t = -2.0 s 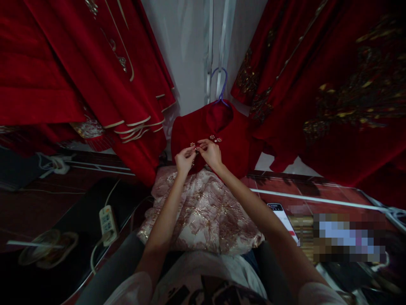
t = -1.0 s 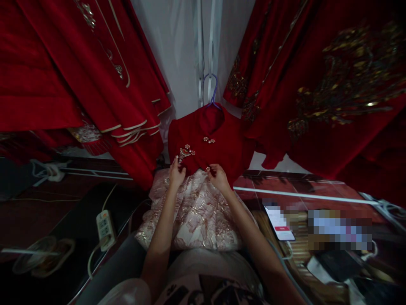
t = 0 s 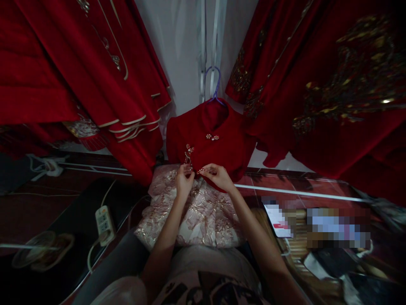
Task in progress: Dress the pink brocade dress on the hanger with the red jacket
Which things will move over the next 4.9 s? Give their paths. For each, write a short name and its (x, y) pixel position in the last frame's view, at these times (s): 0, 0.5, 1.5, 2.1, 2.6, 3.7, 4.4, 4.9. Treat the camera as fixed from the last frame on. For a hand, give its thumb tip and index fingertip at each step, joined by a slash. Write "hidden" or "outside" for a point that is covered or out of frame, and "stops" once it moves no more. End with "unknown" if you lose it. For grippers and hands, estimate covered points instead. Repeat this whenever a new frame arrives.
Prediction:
left hand: (193, 172)/(190, 166) (191, 172)/(187, 166) (193, 170)/(193, 167) (194, 171)/(190, 168) (197, 171)/(196, 168) (194, 156)/(195, 157) (194, 148)/(195, 149) (209, 142)/(210, 138)
right hand: (201, 172)/(202, 171) (201, 172)/(201, 171) (197, 167)/(197, 166) (207, 169)/(206, 166) (201, 175)/(201, 165) (207, 170)/(209, 167) (208, 171)/(209, 168) (211, 177)/(218, 175)

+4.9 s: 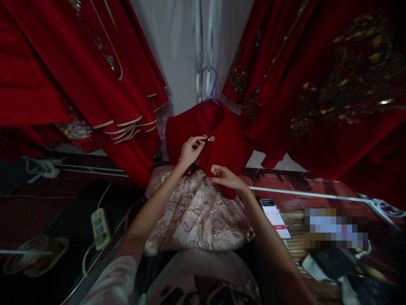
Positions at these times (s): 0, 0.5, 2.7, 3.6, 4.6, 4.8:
red jacket with gold clasps: (208, 142) (213, 142) hidden (216, 146) stops
pink brocade dress: (195, 212) (195, 212) (198, 197) (198, 199) (196, 202) (196, 202)
left hand: (205, 143)/(207, 139) (214, 143)/(213, 141) unknown
right hand: (208, 179)/(215, 177) (216, 181)/(223, 177) (254, 116)/(254, 124) (260, 140)/(256, 141) (270, 131)/(269, 131) (270, 130)/(268, 130)

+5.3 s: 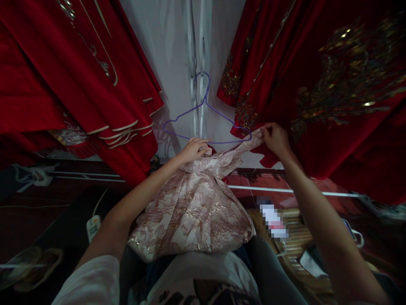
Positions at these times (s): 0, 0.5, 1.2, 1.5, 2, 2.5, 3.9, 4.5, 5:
red jacket with gold clasps: (213, 151) (213, 151) (213, 151) (213, 151) (213, 151) (213, 151) hidden (199, 150) (198, 150)
left hand: (210, 149)/(211, 151) (209, 149)/(210, 151) (165, 131)/(169, 136) (158, 136)/(160, 143) (171, 123)/(172, 128) (172, 150)/(174, 146) unknown
right hand: (263, 129)/(261, 129) (266, 129)/(264, 131) (242, 117)/(242, 117) (240, 116)/(241, 117) (239, 118)/(241, 119) (238, 118)/(241, 121) stops

